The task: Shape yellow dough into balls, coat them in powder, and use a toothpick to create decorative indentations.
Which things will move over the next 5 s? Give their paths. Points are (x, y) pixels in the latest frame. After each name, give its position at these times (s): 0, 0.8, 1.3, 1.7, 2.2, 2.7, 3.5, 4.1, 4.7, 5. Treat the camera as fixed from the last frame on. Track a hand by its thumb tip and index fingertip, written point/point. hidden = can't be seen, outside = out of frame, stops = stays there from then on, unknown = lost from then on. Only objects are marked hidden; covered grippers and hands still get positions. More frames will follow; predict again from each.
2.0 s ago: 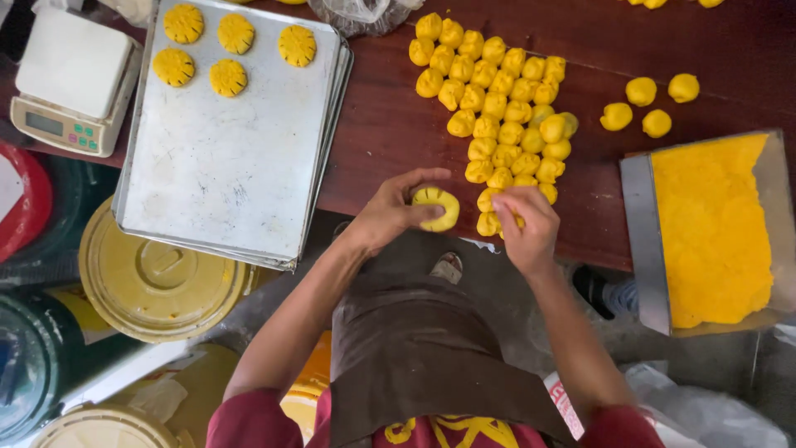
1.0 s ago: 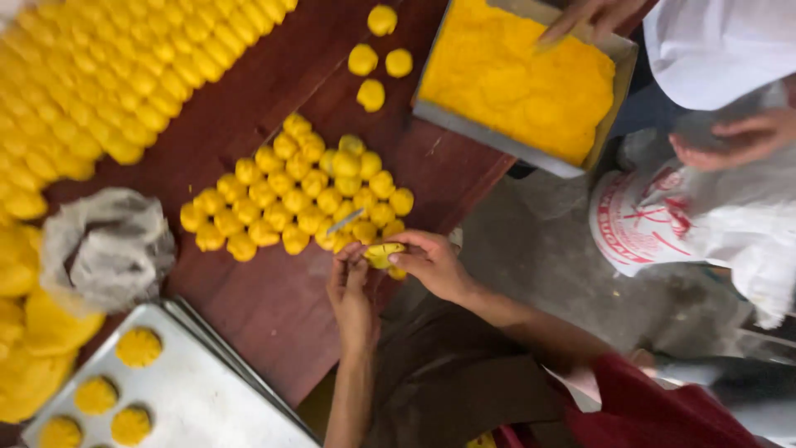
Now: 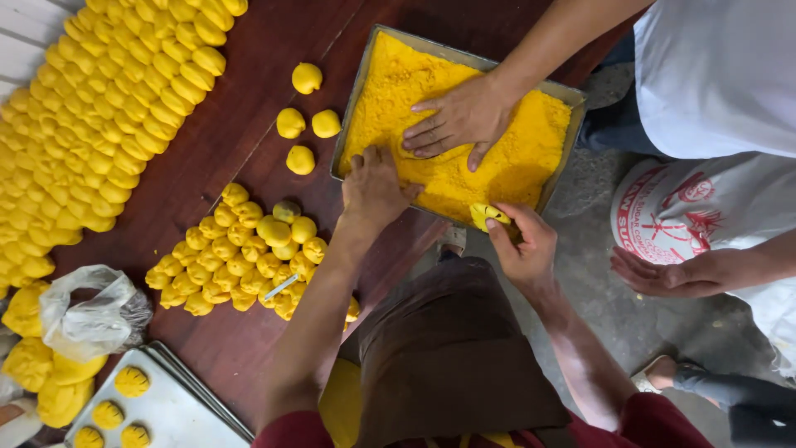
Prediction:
scored yellow dough disc: (488, 217) (488, 221) (489, 228) (496, 229) (485, 224) (481, 211) (474, 190) (416, 145) (422, 143) (430, 120)
left hand: (420, 193)/(386, 155) (433, 204)/(391, 151) (455, 158)/(434, 113) (477, 197)/(490, 145) (476, 200)/(480, 176) (418, 170)/(429, 152) (370, 138)/(374, 132) (299, 238)/(296, 228) (327, 241)/(317, 223) (322, 225)/(317, 207)
right hand: (491, 221)/(497, 206) (487, 222)/(497, 210) (489, 228)/(499, 217) (498, 230)/(507, 219) (489, 222)/(494, 210) (488, 209)/(492, 200) (480, 192)/(485, 180) (430, 184)/(426, 165) (423, 168)/(418, 134) (472, 97)/(440, 100)

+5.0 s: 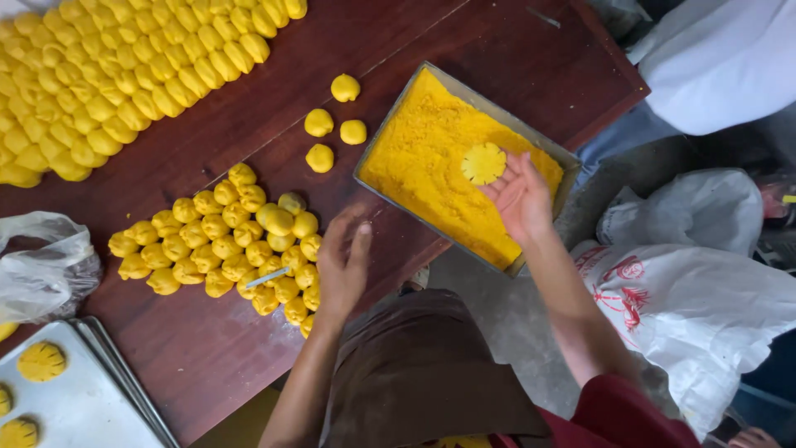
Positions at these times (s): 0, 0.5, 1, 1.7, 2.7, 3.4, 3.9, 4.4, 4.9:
scored yellow dough disc: (483, 163) (476, 186) (458, 204) (448, 189) (171, 348) (152, 356) (132, 371) stops
left hand: (366, 227)/(362, 209) (431, 190)/(425, 170) (424, 203)/(418, 181) (418, 205)/(422, 187) (143, 392)/(127, 383) (139, 396)/(103, 394) (151, 383)/(96, 389) (299, 297)/(291, 264) (262, 347)/(223, 336)
right hand: (529, 154)/(495, 149) (488, 197)/(482, 177) (472, 212)/(460, 196) (459, 195)/(447, 170) (145, 367)/(134, 356) (171, 372)/(153, 357) (240, 354)/(230, 328) (337, 258)/(332, 229) (346, 318)/(342, 299)

